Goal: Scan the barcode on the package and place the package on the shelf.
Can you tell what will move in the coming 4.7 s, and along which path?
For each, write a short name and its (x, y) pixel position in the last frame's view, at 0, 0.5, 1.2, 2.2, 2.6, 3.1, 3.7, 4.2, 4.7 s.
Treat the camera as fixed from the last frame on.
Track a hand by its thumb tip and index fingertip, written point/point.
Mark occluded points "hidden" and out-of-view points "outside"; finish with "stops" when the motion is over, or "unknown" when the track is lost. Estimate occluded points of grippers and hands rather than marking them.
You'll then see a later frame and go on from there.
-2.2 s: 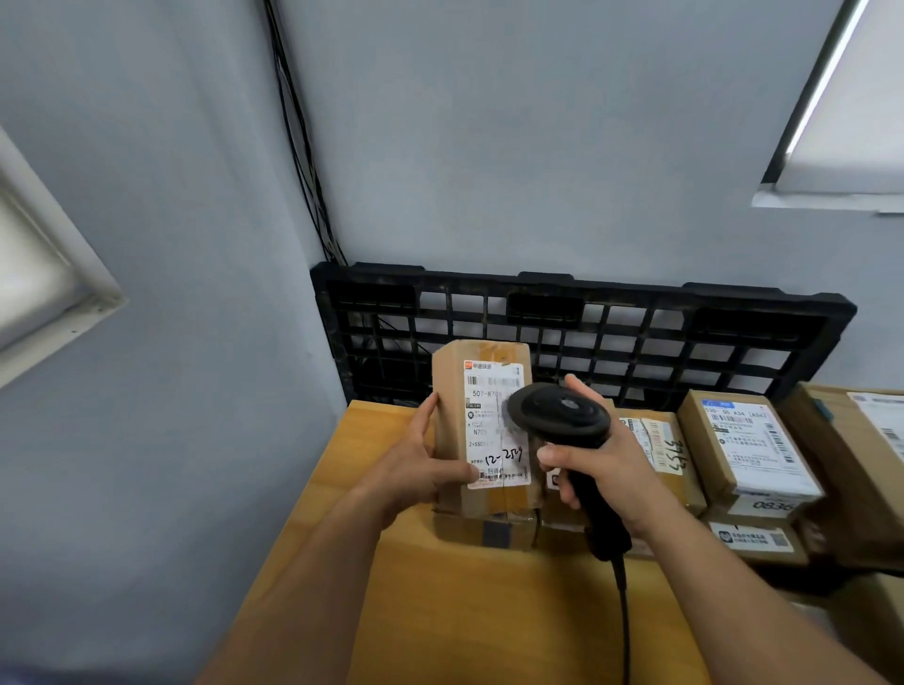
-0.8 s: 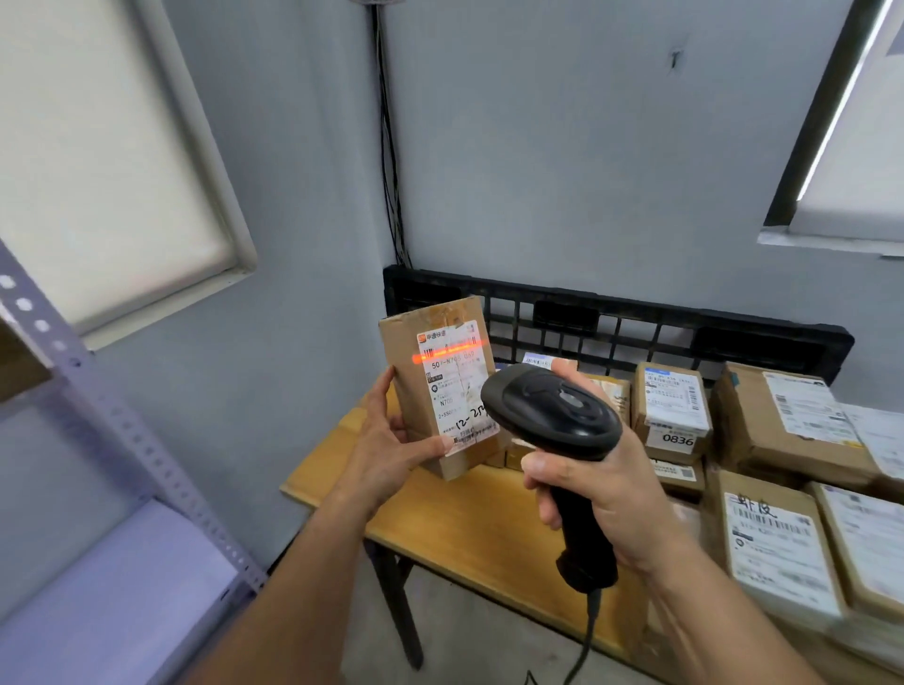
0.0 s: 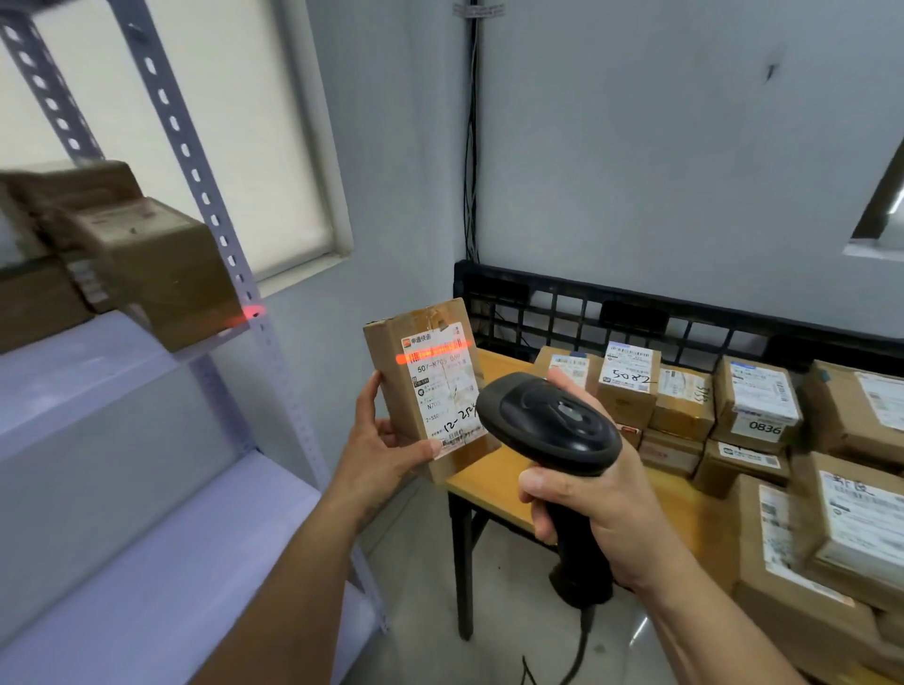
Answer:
black handheld barcode scanner: (557, 449) (360, 602) outside (179, 674) outside outside outside outside (52, 480)
cardboard box with orange tape: (431, 388) (276, 448) (110, 538) outside outside outside outside outside outside
left hand: (436, 448)/(378, 374) (291, 513)/(245, 431) (158, 608)/(69, 519) (25, 629)/outside outside outside outside outside outside
right hand: (509, 494)/(541, 365) outside/(382, 472) outside/(184, 562) outside/(167, 496) outside outside outside outside outside/(33, 373)

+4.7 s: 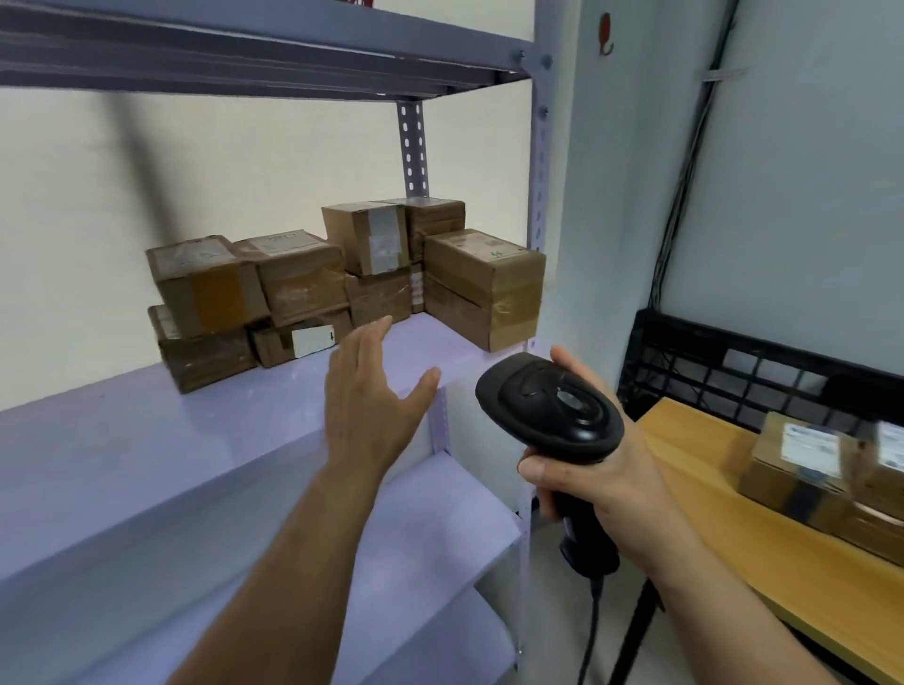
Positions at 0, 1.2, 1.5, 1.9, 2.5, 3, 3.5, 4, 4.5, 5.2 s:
black handheld barcode scanner: (559, 432) outside outside outside outside outside outside outside outside (700, 582)
small cardboard box marked 5082: (883, 466) (883, 466) (883, 466) (883, 466) outside outside outside outside (830, 426) (552, 451)
left hand: (435, 367)/(389, 325) outside/(855, 422) (900, 434)/(862, 404) (890, 422)/(868, 408) outside outside/(867, 361) outside/(887, 375) outside/(847, 393) (833, 473)/(765, 389) (551, 502)/(503, 417)
right hand: (514, 482)/(543, 352) outside outside outside outside outside outside outside outside (640, 627)/(696, 472)

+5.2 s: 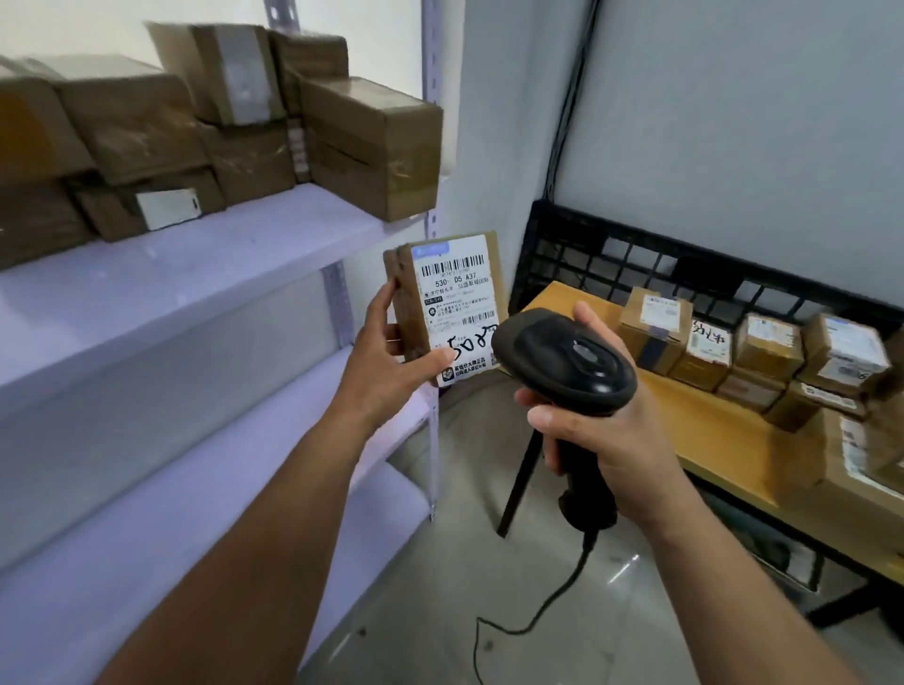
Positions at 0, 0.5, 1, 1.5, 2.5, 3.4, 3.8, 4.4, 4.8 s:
black handheld barcode scanner: (569, 387) (449, 417) (218, 392) (25, 348) (57, 320) (678, 411) (779, 383) (746, 286) (713, 301)
small cardboard box marked 5082: (448, 309) (221, 300) outside outside outside stops
left hand: (448, 354)/(399, 279) (233, 369)/(103, 274) outside outside outside (524, 374)/(472, 320) (636, 346)/(598, 301) (648, 272)/(628, 248) (645, 288)/(629, 270)
right hand: (522, 427)/(571, 302) (406, 489)/(427, 309) (155, 474)/(199, 276) outside/(7, 235) (15, 389)/(45, 208) (633, 453)/(675, 312) (726, 409)/(785, 310) (711, 295)/(761, 251) (684, 309)/(725, 274)

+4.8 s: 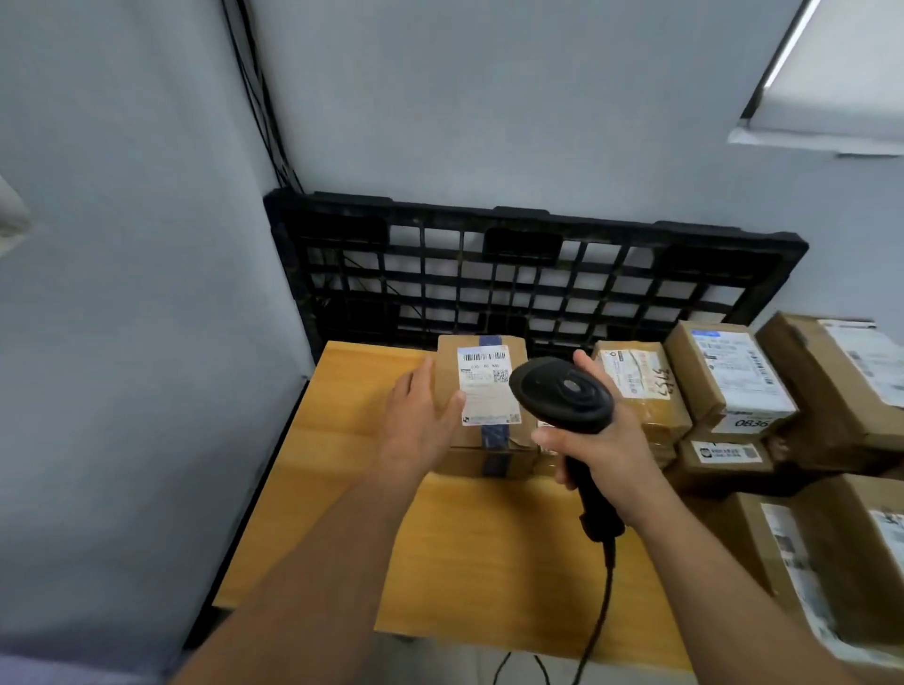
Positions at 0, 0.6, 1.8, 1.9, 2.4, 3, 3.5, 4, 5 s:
black handheld barcode scanner: (569, 414) (554, 417) (750, 548) (779, 574) outside hidden hidden hidden hidden
cardboard box with blue tape: (483, 403) (483, 407) (478, 419) (480, 424) (441, 558) outside hidden hidden hidden
left hand: (458, 387)/(425, 349) (449, 408)/(435, 389) (486, 520)/(396, 402) (494, 537)/(392, 414) outside/(322, 582) unknown
right hand: (530, 444)/(570, 350) (525, 443)/(550, 372) (701, 631)/(721, 397) (729, 675)/(745, 422) outside/(778, 599) unknown

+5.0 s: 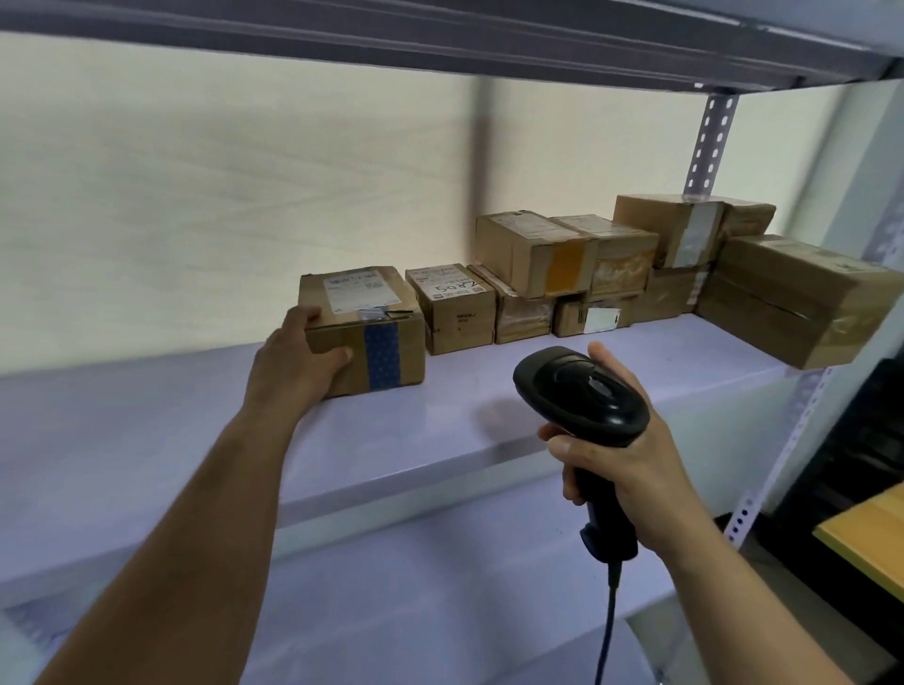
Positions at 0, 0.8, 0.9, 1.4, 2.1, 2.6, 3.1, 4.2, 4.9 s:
black handheld barcode scanner: (588, 418) (635, 436) (658, 446) outside outside outside outside outside outside
cardboard box with blue tape: (362, 329) (365, 310) stops
left hand: (347, 345)/(315, 305) (436, 317)/(387, 271) (486, 336)/(438, 291) (800, 514)/(744, 445) outside outside outside outside outside
right hand: (544, 454)/(583, 347) (592, 472)/(633, 361) (622, 486)/(666, 373) outside outside outside outside outside outside

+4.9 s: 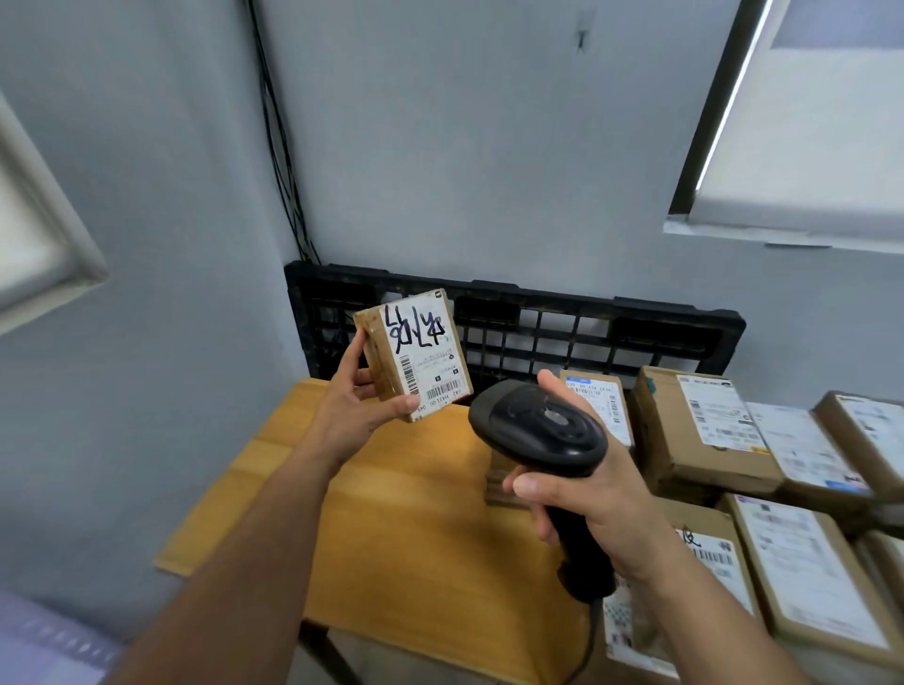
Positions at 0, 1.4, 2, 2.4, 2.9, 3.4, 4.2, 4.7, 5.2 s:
black handheld barcode scanner: (548, 448) outside hidden hidden hidden hidden hidden hidden hidden
small box with large handwritten characters: (415, 354) outside outside hidden hidden hidden hidden hidden hidden
left hand: (420, 405)/(364, 329) outside outside unknown
right hand: (511, 500)/(537, 374) outside unknown

